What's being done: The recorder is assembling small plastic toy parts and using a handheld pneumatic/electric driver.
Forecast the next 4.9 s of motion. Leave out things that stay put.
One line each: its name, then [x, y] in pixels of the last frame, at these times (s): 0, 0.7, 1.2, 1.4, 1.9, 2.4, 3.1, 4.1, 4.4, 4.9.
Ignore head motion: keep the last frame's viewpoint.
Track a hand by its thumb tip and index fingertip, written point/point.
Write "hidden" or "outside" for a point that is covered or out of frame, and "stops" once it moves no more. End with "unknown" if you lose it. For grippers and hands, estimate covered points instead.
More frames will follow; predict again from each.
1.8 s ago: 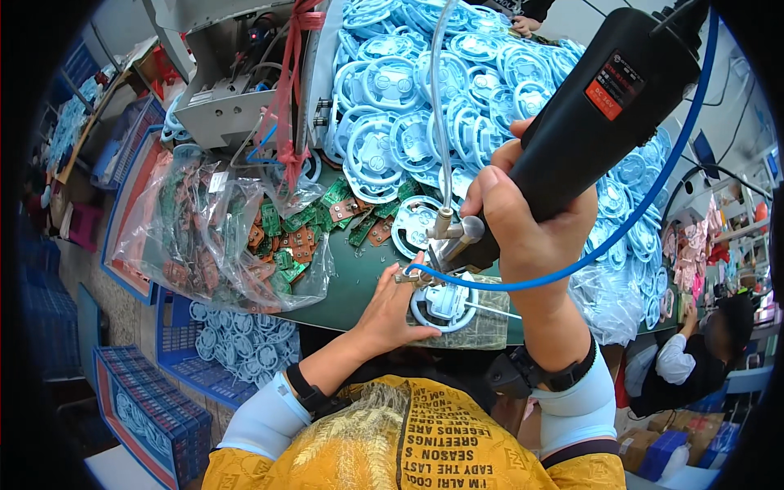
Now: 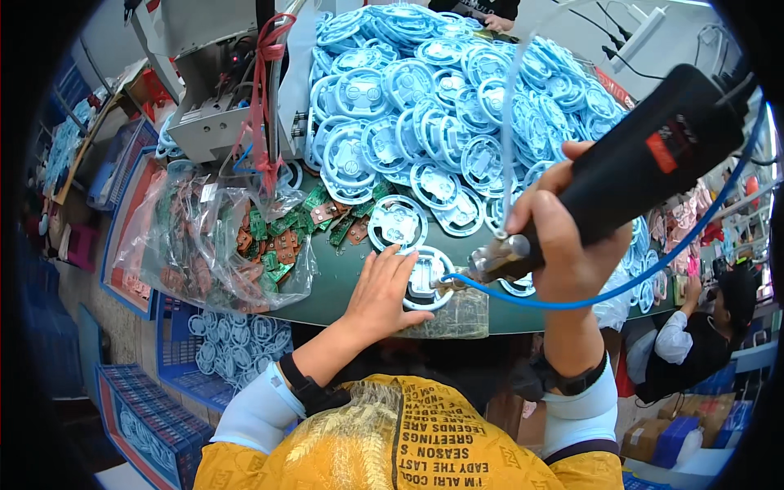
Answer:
black powered screwdriver: [619, 178] [604, 176] [633, 179] [617, 177] [598, 176] [623, 158] [608, 113] stops
blue toy steering wheel with stick: [423, 278] [424, 278] [411, 284] [409, 284] [410, 284] [410, 288] [312, 317] hidden hidden hidden
blue toy wheel front shell: [435, 185] [435, 185] [435, 185] [435, 185] [435, 185] [435, 185] [435, 185] [422, 265] [442, 283] [441, 285]
blue toy wheel back shell: [350, 153] [350, 153] [350, 153] [350, 153] [350, 153] [350, 153] [350, 153] [350, 153] [350, 153] [370, 136]
left hand: [425, 315]/[416, 254] [429, 313]/[422, 257] [430, 322]/[443, 291] [430, 323]/[446, 302] [432, 323]/[445, 303] [413, 315]/[413, 267] [314, 342]/[300, 293] [358, 271]/[355, 257] [328, 234]/[328, 224] [371, 163]/[373, 151]
right hand: [541, 195]/[564, 141] [515, 200]/[537, 165] [554, 187]/[580, 142] [546, 192]/[566, 148] [526, 201]/[548, 167] [566, 163]/[596, 140] [466, 271]/[469, 256] [450, 280]/[441, 261] [466, 310]/[451, 288] [462, 310]/[450, 287]

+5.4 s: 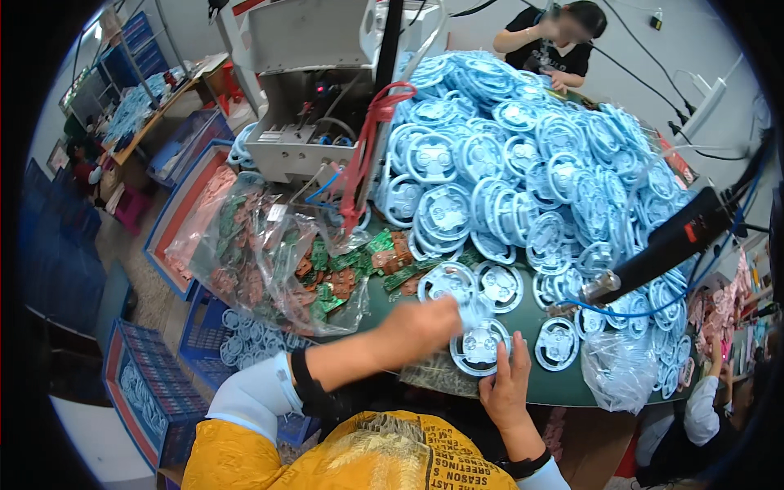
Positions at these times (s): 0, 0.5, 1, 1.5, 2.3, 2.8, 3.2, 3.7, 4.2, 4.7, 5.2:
blue toy wheel front shell: [480, 347] [470, 356] [494, 334] [496, 318] [499, 325] stops
blue toy wheel back shell: [472, 314] [473, 340] [506, 314] [509, 296] [467, 343] [453, 352] stops
small brown circuit board: hidden [398, 263] [424, 338] [424, 340] [420, 336] [431, 345] [446, 351] [447, 351] [449, 352] [442, 350] [440, 350]
left hand: [455, 328]/[451, 323] [395, 285]/[392, 275] [418, 345]/[411, 343] [422, 345]/[425, 337] [417, 340]/[420, 331] [425, 349]/[428, 341] [443, 355]/[447, 347] [444, 355]/[448, 348] [437, 370]/[451, 348] [427, 368]/[441, 348] [434, 382]/[442, 347]
right hand: [495, 374]/[496, 344] [480, 381]/[473, 352] [512, 358]/[519, 338] [501, 328]/[505, 314] [473, 369]/[470, 351] [467, 387]/[463, 371] [459, 388]/[453, 372] [453, 386]/[456, 375] [602, 368]/[602, 370] [613, 372]/[612, 370] [602, 362]/[600, 354]

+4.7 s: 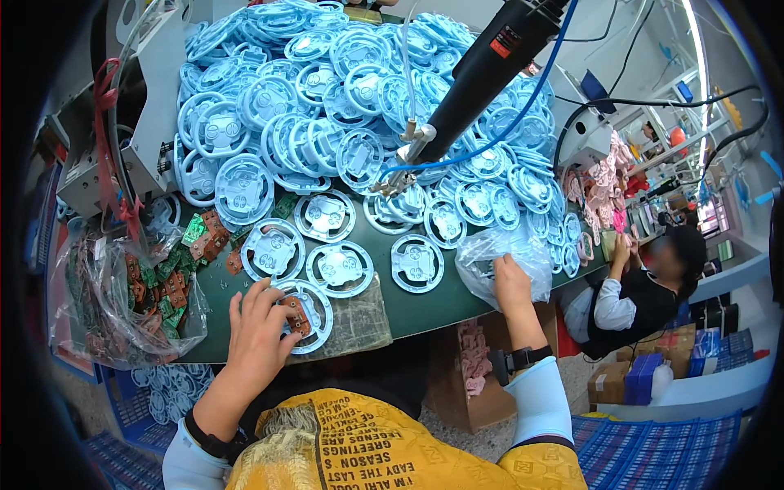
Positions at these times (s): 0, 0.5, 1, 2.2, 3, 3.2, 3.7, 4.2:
black powered screwdriver: [480, 76] [480, 76] [480, 76] [480, 76] [480, 76] [480, 76] [480, 76] [518, 115]
thin light blue stick: hidden hidden [398, 316] [375, 304] [361, 302] stops
left hand: [292, 340]/[291, 315] [304, 352]/[291, 313] [316, 354]/[297, 311] [313, 348]/[298, 309] [315, 353]/[300, 309] [313, 355]/[301, 311] stops
right hand: [500, 270]/[498, 268] [482, 264]/[477, 257] [372, 314]/[360, 301] [351, 306]/[344, 296] [350, 307]/[346, 302] [349, 309]/[345, 304] [351, 313]/[346, 306] [478, 164]/[487, 111]

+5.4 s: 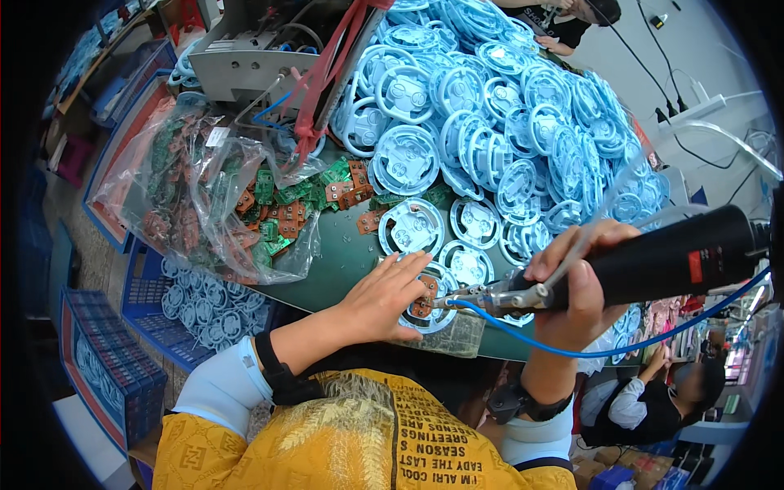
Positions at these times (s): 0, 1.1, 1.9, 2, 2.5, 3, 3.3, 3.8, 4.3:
black powered screwdriver: [637, 267] [617, 205] [637, 273] [631, 269] [623, 291] [640, 289] [635, 282] [626, 282] [659, 236]
left hand: [414, 334]/[424, 294] [407, 337]/[424, 293] [406, 334]/[424, 292] [406, 333]/[424, 293] [406, 332]/[426, 292] [409, 334]/[424, 292] [408, 335]/[425, 293] [406, 331]/[424, 291] [397, 337]/[421, 298]
right hand: [576, 261]/[608, 228] [571, 204]/[600, 164] [575, 267]/[620, 202] [572, 268]/[616, 204] [538, 281]/[589, 219] [577, 281]/[621, 220] [574, 276]/[616, 218] [553, 274]/[599, 217] [629, 224]/[653, 202]

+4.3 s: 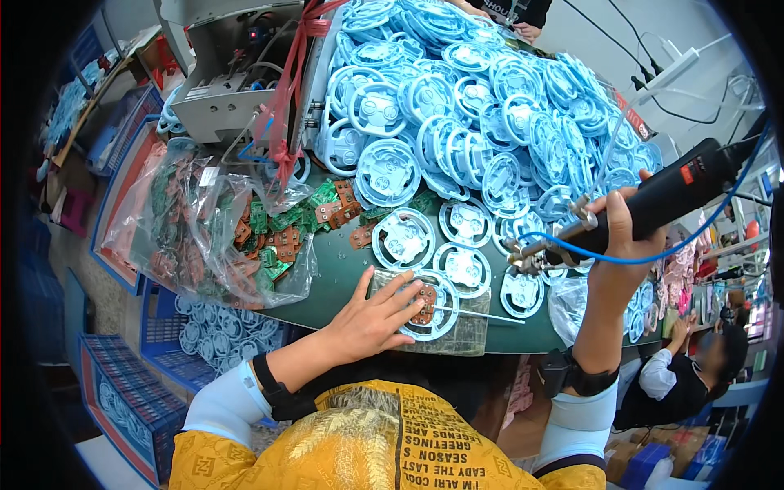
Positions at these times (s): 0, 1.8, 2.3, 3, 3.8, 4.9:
black powered screwdriver: [647, 206] [650, 174] stops
blue toy wheel front shell: [462, 269] [439, 302] [433, 303] [429, 309] [427, 308] [443, 310]
blue toy wheel back shell: [425, 305] [418, 322] [420, 326] [428, 315] [427, 314] [443, 304]
thin light blue stick: [480, 315] [482, 332] hidden hidden hidden [486, 305]
left hand: [404, 344]/[422, 304] [393, 303]/[393, 284] [405, 310]/[410, 290] [402, 309]/[411, 294] [401, 306]/[412, 292] [405, 312]/[421, 297]
right hand: [613, 199]/[637, 172] [475, 299]/[476, 288] [443, 337]/[432, 270] [423, 342]/[440, 276] [422, 344]/[435, 277] [628, 195]/[639, 171]

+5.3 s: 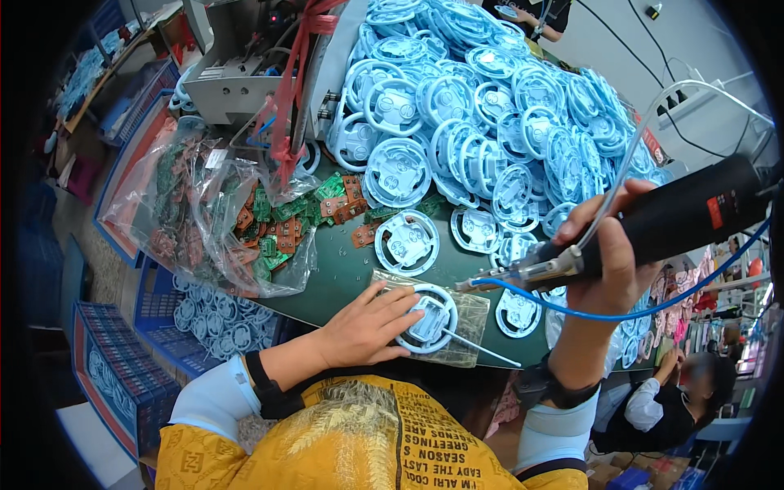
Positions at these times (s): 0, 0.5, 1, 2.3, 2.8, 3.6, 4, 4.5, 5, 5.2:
black powered screwdriver: [655, 224] [618, 218] [608, 231] [676, 260] [644, 263] [637, 335] [603, 329] [678, 352] [656, 317] [641, 314]
left hand: [402, 350]/[418, 316] [402, 353]/[419, 314] [402, 352]/[416, 300] [406, 349]/[405, 274] [406, 352]/[425, 297] [408, 345]/[430, 289] stops
right hand: [603, 223]/[629, 170] [566, 215]/[593, 177] [546, 228]/[586, 176] [600, 230]/[643, 162] [583, 248]/[622, 204] [549, 312]/[607, 247] [511, 305]/[563, 257] [606, 318]/[648, 246] [577, 295]/[622, 242] [566, 295]/[606, 252]

